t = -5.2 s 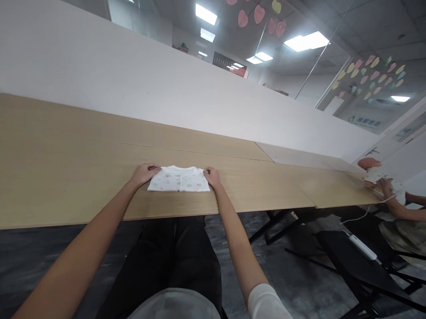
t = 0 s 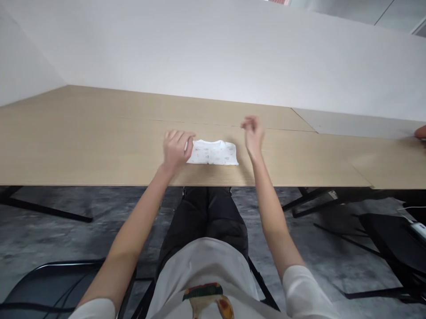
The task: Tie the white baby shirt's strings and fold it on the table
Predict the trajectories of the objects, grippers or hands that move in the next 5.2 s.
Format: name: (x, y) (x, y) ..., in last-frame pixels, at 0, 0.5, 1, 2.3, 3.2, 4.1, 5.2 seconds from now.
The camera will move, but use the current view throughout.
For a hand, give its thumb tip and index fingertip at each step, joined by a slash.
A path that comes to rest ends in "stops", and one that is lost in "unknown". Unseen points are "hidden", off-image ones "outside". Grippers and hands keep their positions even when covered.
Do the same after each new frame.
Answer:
white patterned baby shirt: (211, 153) (210, 149) (218, 113) (215, 160) (212, 161) stops
left hand: (189, 145)/(192, 143) (188, 136)/(187, 137) (177, 60)/(169, 60) (205, 139)/(206, 140) (210, 144)/(213, 143) (212, 142)/(214, 139) (210, 151)/(210, 152)
right hand: (248, 123)/(243, 120) (234, 135)/(233, 136) (266, 76)/(267, 83) (229, 139)/(226, 137) (214, 144)/(212, 146) (215, 144)/(212, 141) (217, 152)/(212, 148)

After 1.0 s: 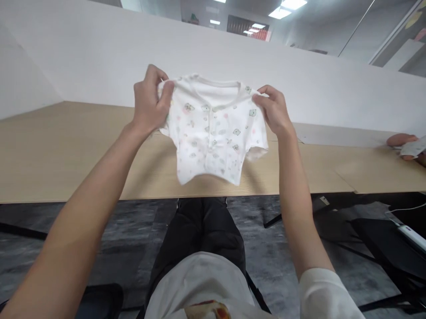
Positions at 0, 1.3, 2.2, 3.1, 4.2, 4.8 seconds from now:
white patterned baby shirt: (210, 128) (210, 171) (207, 172) stops
left hand: (174, 86)/(167, 85) (199, 151)/(201, 152) (204, 156)/(208, 155) (206, 154)/(208, 151) (204, 162)/(205, 164) (206, 161)/(207, 161)
right hand: (251, 98)/(253, 103) (223, 150)/(220, 148) (209, 155)/(206, 157) (210, 155)/(206, 153) (211, 163)/(206, 160) (207, 160)/(208, 157)

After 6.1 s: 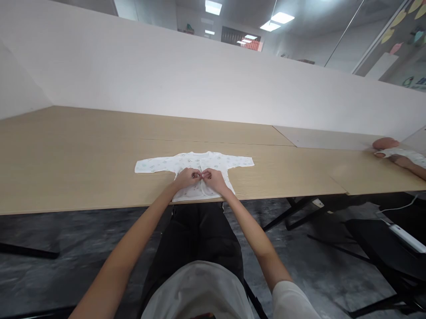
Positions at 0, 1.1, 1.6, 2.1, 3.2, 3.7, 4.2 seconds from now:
left hand: (202, 177)/(201, 179) (202, 178)/(204, 178) (201, 175)/(203, 175) (196, 160)/(200, 158) stops
right hand: (207, 178)/(202, 175) (205, 176)/(204, 173) (215, 171)/(213, 168) (200, 160)/(202, 159) (205, 158)/(202, 158) stops

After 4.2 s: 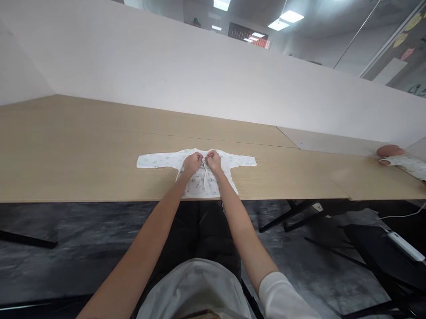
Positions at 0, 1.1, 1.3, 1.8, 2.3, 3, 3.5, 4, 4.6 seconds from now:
left hand: (201, 157)/(202, 157) (202, 165)/(205, 165) (203, 165)/(205, 164) (201, 166)/(205, 165) (204, 164)/(205, 164) (203, 164)/(205, 164) (205, 164)/(205, 161) (204, 165)/(206, 163) (201, 165)/(204, 164)
right hand: (209, 159)/(207, 156) (206, 160)/(204, 162) (204, 163)/(204, 164) (203, 166)/(203, 163) (208, 166)/(205, 161) (209, 164)/(207, 159) (207, 165)/(205, 160) (208, 166)/(207, 161) (207, 166)/(204, 166)

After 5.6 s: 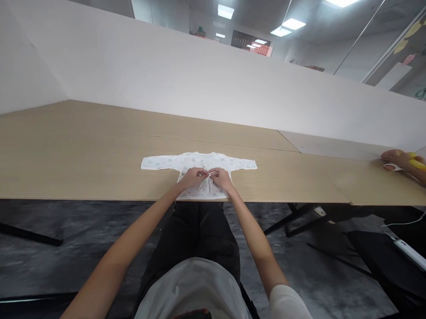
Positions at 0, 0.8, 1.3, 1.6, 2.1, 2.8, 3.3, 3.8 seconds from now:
white patterned baby shirt: (206, 175) (205, 174) (206, 174) (205, 175) (205, 175) (209, 129) (205, 177) (204, 177)
left hand: (207, 175)/(209, 176) (206, 177)/(206, 174) (204, 177)/(208, 177) (204, 180)/(205, 178) (181, 158)/(180, 155) (175, 122)/(167, 124) (159, 181)/(163, 181) (136, 175)/(140, 167)
right hand: (213, 177)/(207, 174) (210, 178)/(208, 174) (211, 179)/(209, 175) (210, 179)/(208, 180) (228, 157)/(227, 155) (247, 130)/(249, 133) (249, 185)/(248, 185) (267, 183)/(262, 177)

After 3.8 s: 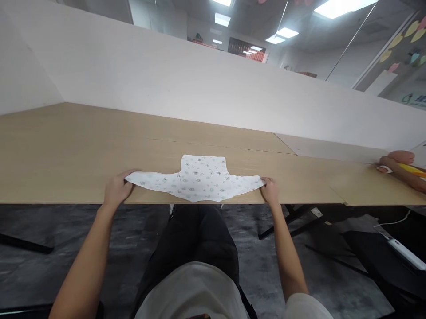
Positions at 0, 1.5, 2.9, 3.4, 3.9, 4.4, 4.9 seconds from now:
left hand: (133, 178)/(138, 171) (144, 178)/(140, 170) (144, 178)/(141, 171) (144, 178)/(141, 171) (144, 178)/(141, 171) (148, 172)/(148, 168) (214, 175)/(217, 171)
right hand: (264, 185)/(259, 179) (238, 160)/(236, 157) (223, 173)/(218, 172) (228, 170)/(224, 171) (230, 182)/(227, 179) (226, 187)/(226, 180) (225, 187)/(227, 179)

